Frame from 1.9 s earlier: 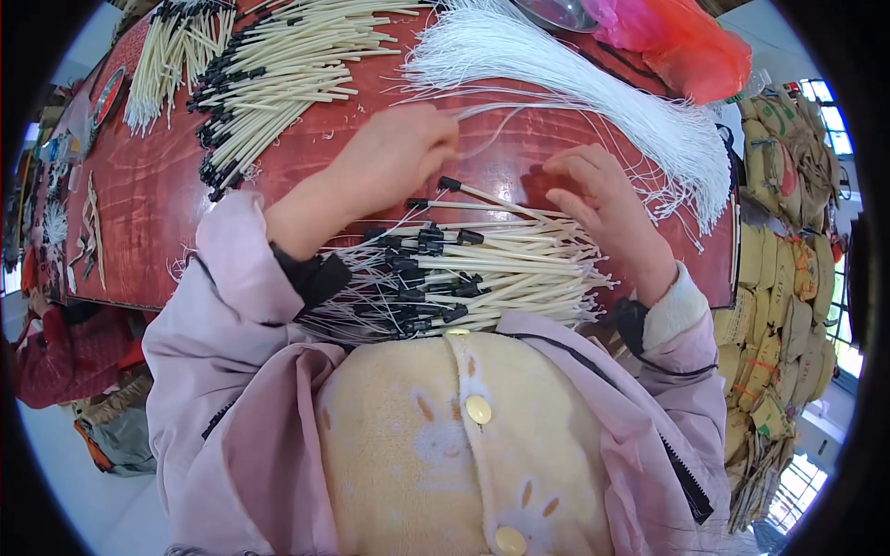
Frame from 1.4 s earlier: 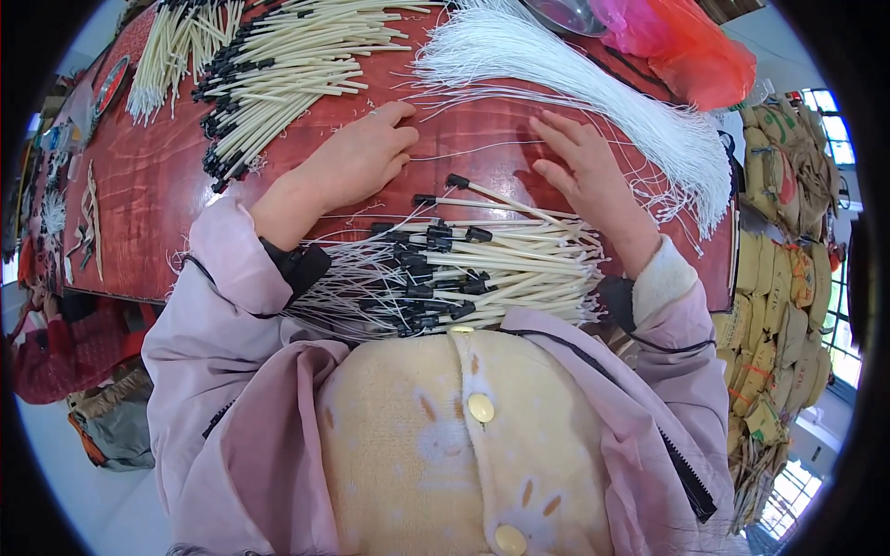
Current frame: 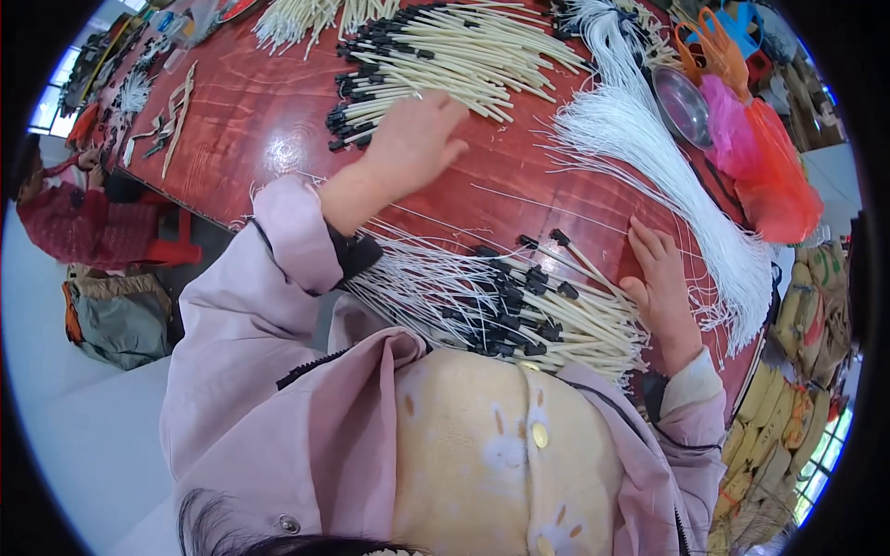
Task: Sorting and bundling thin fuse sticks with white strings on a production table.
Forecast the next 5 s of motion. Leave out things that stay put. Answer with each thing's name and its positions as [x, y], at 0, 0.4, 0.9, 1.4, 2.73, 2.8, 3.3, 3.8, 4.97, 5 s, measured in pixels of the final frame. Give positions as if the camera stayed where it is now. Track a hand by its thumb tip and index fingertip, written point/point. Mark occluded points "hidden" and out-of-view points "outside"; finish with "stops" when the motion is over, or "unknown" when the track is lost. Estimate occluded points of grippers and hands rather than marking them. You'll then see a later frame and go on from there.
thin white string: [549, 206] [553, 206] [555, 205] [547, 203] hidden hidden [487, 141] hidden hidden hidden
cream stick with black cap: hidden hidden [369, 129] [379, 180] [536, 199] [530, 196] [594, 205] hidden hidden hidden
left hand: [449, 142]/[456, 129] [421, 84]/[431, 73] [442, 126]/[448, 120] [450, 183]/[452, 176] [492, 158]/[482, 147] [478, 164]/[468, 149] [358, 89]/[353, 90] [263, 163]/[256, 148] [491, 189]/[490, 181] [491, 187]/[490, 179]
right hand: [617, 280]/[634, 230] [619, 278]/[635, 230] [623, 270]/[635, 229] [613, 273]/[633, 229] [608, 240]/[608, 199] [604, 238]/[599, 202] [659, 255]/[664, 251] [637, 363]/[652, 339] [630, 266]/[643, 220] [630, 265]/[644, 218]

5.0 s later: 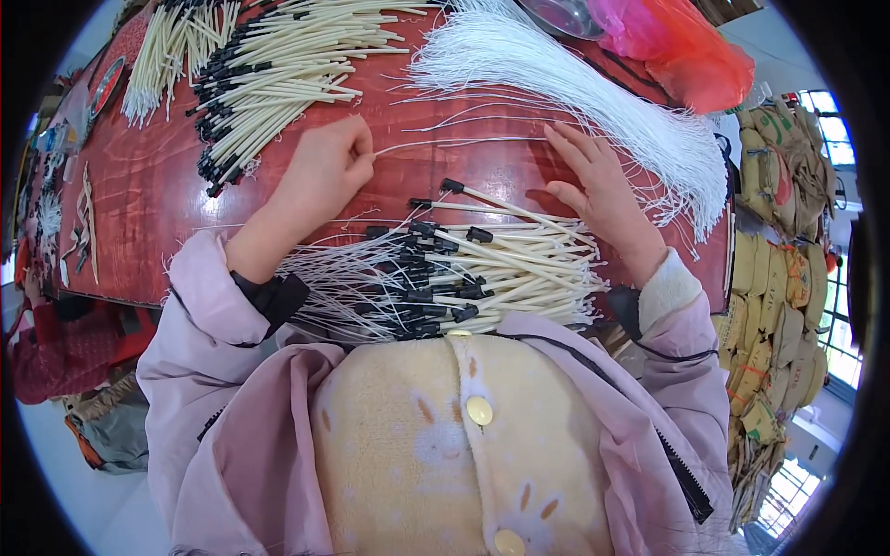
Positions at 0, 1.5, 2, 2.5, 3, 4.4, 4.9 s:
thin white string: [462, 140] [432, 144] [407, 159] [409, 160] [411, 161] [417, 150] [503, 152]
cream stick with black cap: hidden hidden hidden hidden hidden [252, 210] [389, 153]
left hand: [368, 164]/[363, 156] [300, 180]/[303, 173] [307, 174]/[306, 177] [313, 174]/[303, 176] [327, 102]/[326, 84] [286, 192]/[289, 190] [403, 134]/[402, 119]
right hand: [551, 185]/[549, 132] [544, 162]/[545, 108] [514, 211]/[512, 138] [518, 216]/[520, 140] [520, 205]/[518, 138] [510, 213]/[517, 137] [515, 184]/[515, 122]

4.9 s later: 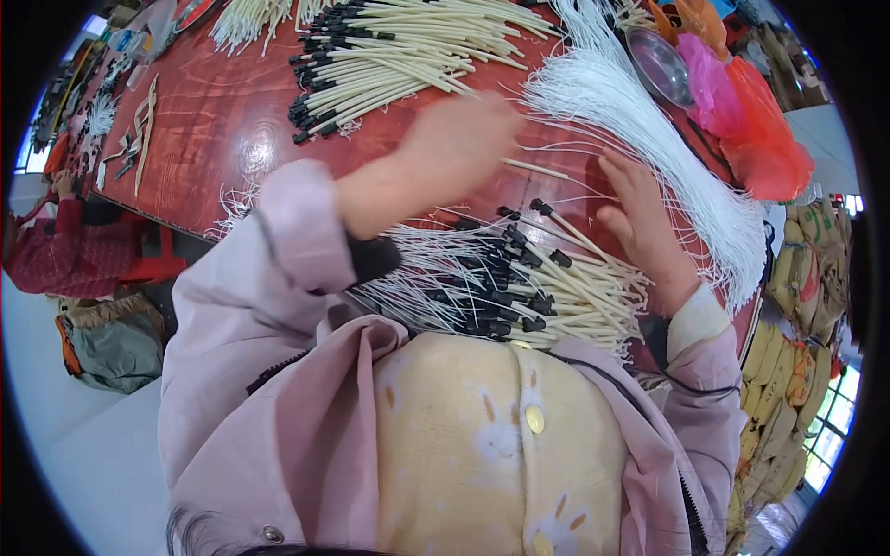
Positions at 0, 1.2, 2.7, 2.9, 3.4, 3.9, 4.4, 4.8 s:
cream stick with black cap: [487, 157] [562, 316] hidden hidden hidden hidden hidden hidden
thin white string: hidden [619, 197] [536, 178] [529, 173] [524, 172] stops
cream stick with black cap: hidden hidden hidden hidden hidden hidden [348, 114] [335, 169]
left hand: [505, 144]/[507, 130] [211, 186]/[206, 180] [431, 158]/[432, 153] [431, 158]/[431, 152] [428, 139]/[427, 124] [395, 53]/[405, 42] [418, 121]/[422, 116] [400, 161]/[402, 152]
right hand: [591, 220]/[603, 164] [629, 338]/[636, 332] [607, 248]/[625, 179] [611, 248]/[624, 184] [614, 245]/[618, 194] [607, 244]/[616, 193] stops

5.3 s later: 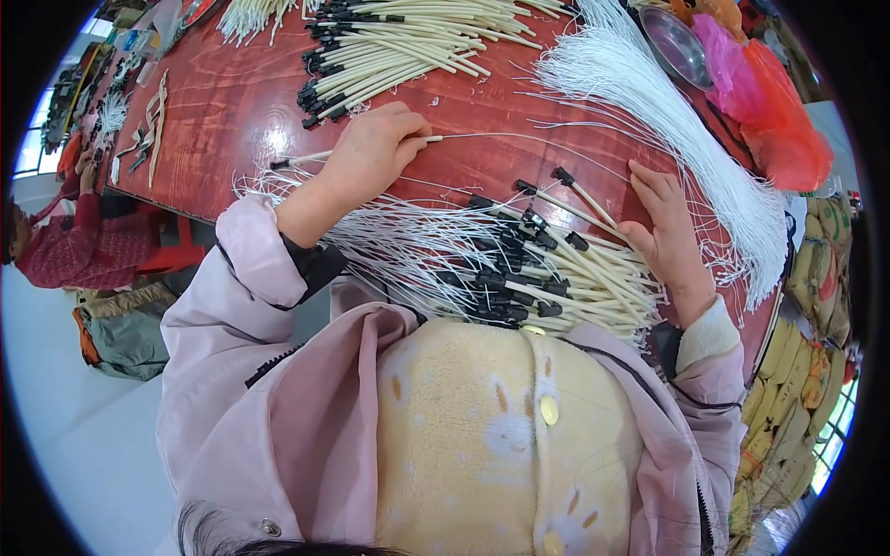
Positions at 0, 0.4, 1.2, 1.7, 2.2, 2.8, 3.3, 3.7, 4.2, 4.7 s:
thin white string: [560, 135] [581, 124] [575, 114] [558, 123] [534, 157] stops
cream stick with black cap: [356, 150] [434, 127] [393, 135] [390, 138] [392, 131] [384, 118] [328, 114] stops
left hand: [421, 141]/[425, 132] [496, 123]/[501, 112] [475, 124]/[479, 99] [471, 102]/[459, 97] [426, 134]/[413, 130] [416, 104]/[415, 92] [374, 113]/[383, 103] [379, 122]/[387, 111] stops

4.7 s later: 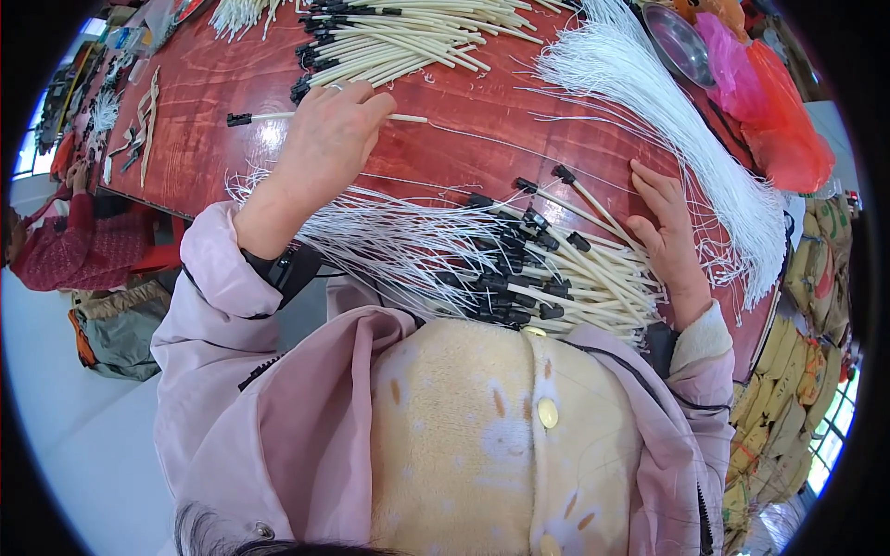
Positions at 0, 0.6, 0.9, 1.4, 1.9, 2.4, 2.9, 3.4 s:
thin white string: [533, 152] [535, 152] [541, 156] [540, 155] [523, 137] [500, 113] [467, 82] hidden
cream stick with black cap: [328, 114] [336, 114] [335, 120] [346, 116] [543, 139] [559, 146] [609, 159] hidden
left hand: [377, 122]/[387, 108] [380, 121]/[387, 113] [377, 125]/[386, 114] [387, 124]/[396, 112] [574, 163]/[580, 158] [480, 102]/[471, 89] [222, 60]/[235, 60] [363, 114]/[353, 88]
right hand: [626, 219]/[632, 174] [626, 219]/[634, 173] [629, 220]/[641, 164] [630, 252]/[636, 189] [622, 248]/[631, 186] [620, 190]/[620, 160] [677, 219]/[685, 216] [640, 314]/[660, 267]

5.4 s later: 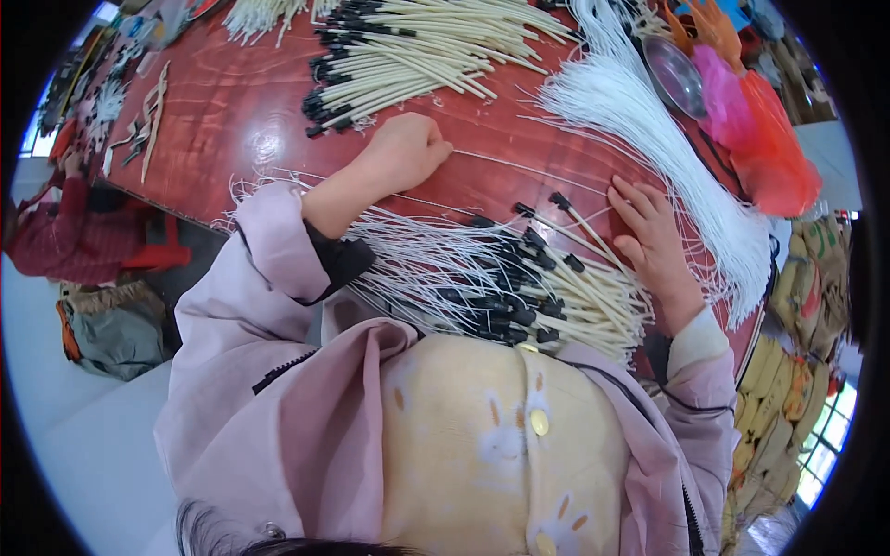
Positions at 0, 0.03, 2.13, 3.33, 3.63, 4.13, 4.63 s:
thin white string: [531, 170] [526, 168] [519, 168] [386, 98] [340, 81] hidden hidden
cream stick with black cap: hidden hidden [348, 163] [501, 154] [500, 114] hidden hidden
thin white string: hidden hidden hidden hidden [596, 198] [596, 198] [626, 192]
left hand: [438, 148]/[428, 146] [437, 149]/[426, 146] [388, 155]/[386, 150] [429, 135]/[424, 124] [254, 77]/[254, 74] [219, 156]/[208, 158] [542, 204]/[528, 191]
right hand: [608, 237]/[610, 186] [607, 238]/[609, 186] [604, 230]/[606, 188] [579, 174]/[577, 164] [602, 152]/[607, 145] [654, 349]/[672, 336] [653, 250]/[652, 214]

